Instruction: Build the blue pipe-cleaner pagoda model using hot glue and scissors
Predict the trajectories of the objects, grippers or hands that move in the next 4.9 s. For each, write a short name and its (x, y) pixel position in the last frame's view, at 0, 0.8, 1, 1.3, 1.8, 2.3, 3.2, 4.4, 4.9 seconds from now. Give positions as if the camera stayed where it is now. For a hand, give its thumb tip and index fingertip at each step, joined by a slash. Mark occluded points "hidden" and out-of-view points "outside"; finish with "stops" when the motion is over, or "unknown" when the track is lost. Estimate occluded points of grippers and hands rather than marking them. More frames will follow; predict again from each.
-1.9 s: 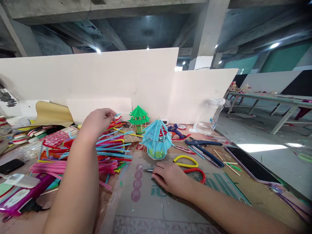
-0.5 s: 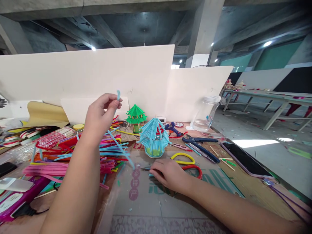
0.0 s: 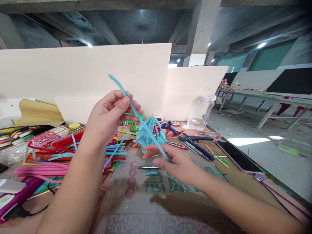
red and yellow handled scissors: (156, 168) (156, 168) (156, 168) (156, 168) (156, 168) (156, 168) (177, 172) (184, 151) (184, 151)
light blue pipe cleaner: (138, 116) (213, 127) (228, 112) (230, 134) (187, 150) (170, 151) (162, 158) stops
bent light blue pipe cleaner: (114, 154) (107, 149) (96, 136) (97, 138) (99, 142) stops
left hand: (132, 98)/(130, 100) (120, 127)/(120, 127) (103, 123)/(103, 123) (134, 114)/(131, 113) (154, 126)/(150, 117) (152, 125)/(148, 116) (151, 126)/(150, 117) (157, 129)/(157, 118) (158, 129)/(156, 118)
right hand: (153, 159)/(146, 152) (195, 121)/(184, 114) (196, 116)/(187, 121) (201, 116)/(187, 114) (171, 133)/(167, 133) (172, 147)/(170, 149) (189, 180)/(171, 171) (182, 160)/(180, 153) (181, 160)/(178, 152)

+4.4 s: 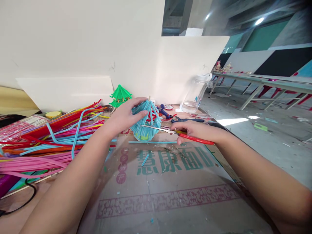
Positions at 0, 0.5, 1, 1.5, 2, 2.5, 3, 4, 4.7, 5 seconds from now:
red and yellow handled scissors: (178, 133) (177, 134) (177, 134) (177, 134) (179, 134) (178, 134) (178, 134) (160, 152) stops
left hand: (148, 112)/(147, 99) (148, 111)/(147, 99) (149, 112)/(147, 99) (149, 112)/(147, 99) (150, 112)/(147, 99) (150, 112)/(147, 99) (149, 111)/(147, 99) (145, 110)/(143, 98) (142, 109)/(140, 98) (142, 109)/(140, 98)
right hand: (175, 143)/(173, 136) (173, 143)/(171, 135) (176, 146)/(172, 136) (174, 143)/(174, 138) (176, 145)/(173, 136) (177, 144)/(173, 137) (176, 141)/(177, 139) (164, 153)/(156, 149) (168, 136)/(163, 135) (174, 135)/(170, 138)

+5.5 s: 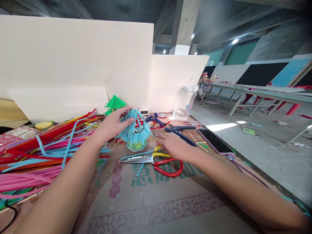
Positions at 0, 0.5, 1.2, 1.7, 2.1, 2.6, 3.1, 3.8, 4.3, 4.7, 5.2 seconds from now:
red and yellow handled scissors: (157, 160) (155, 171) stops
left hand: (135, 118)/(133, 108) (134, 117)/(132, 111) (125, 107)/(127, 107) (134, 118)/(135, 110) (140, 121)/(139, 112) (139, 122)/(139, 113) stops
right hand: (161, 148)/(159, 148) (160, 156)/(159, 157) (163, 146)/(162, 148) (142, 116)/(141, 114) (143, 119)/(142, 117) (157, 106)/(156, 107) (160, 102)/(162, 109) (145, 121)/(145, 116) (149, 114)/(149, 117) (152, 111)/(152, 114) (139, 129)/(140, 127)

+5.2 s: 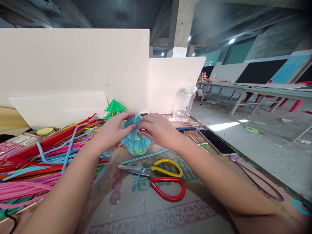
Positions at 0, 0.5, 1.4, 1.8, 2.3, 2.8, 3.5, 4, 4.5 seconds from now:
left hand: (136, 126)/(137, 116) (136, 125)/(137, 115) (134, 126)/(135, 117) (134, 126)/(136, 117) (133, 121)/(131, 112) (131, 121)/(133, 113) stops
right hand: (138, 132)/(139, 130) (150, 116)/(151, 119) (152, 133)/(148, 130) (151, 131)/(153, 133) (159, 112)/(163, 119) (168, 107)/(170, 109) (151, 131)/(151, 132) (167, 116)/(169, 121) unknown

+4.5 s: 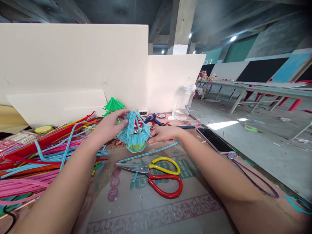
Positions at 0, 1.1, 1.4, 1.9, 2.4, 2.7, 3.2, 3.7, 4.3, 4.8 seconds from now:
left hand: (129, 120)/(132, 112) (129, 120)/(132, 112) (130, 120)/(133, 113) (129, 120)/(131, 113) (130, 120)/(131, 112) (129, 120)/(131, 113) (131, 121)/(134, 113) (129, 120)/(131, 112) (145, 132)/(149, 131) (123, 105)/(130, 108)

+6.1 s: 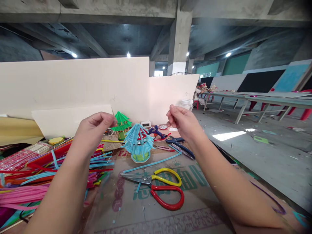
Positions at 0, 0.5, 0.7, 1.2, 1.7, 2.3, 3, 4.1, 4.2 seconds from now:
dark blue hot glue gun: (156, 131) (156, 131) (155, 130) (154, 131) (159, 120) (153, 138) stops
left hand: (113, 115)/(113, 124) (104, 121)/(106, 117) (118, 123)/(119, 120) (136, 132)/(134, 123) (134, 134)/(134, 125) stops
right hand: (169, 105)/(167, 115) (168, 123)/(167, 122) (159, 135)/(159, 128) (154, 132)/(156, 130) (160, 126)/(158, 127) (153, 145)/(153, 140) (151, 147)/(155, 143) (151, 147)/(158, 144) (151, 147)/(157, 144)

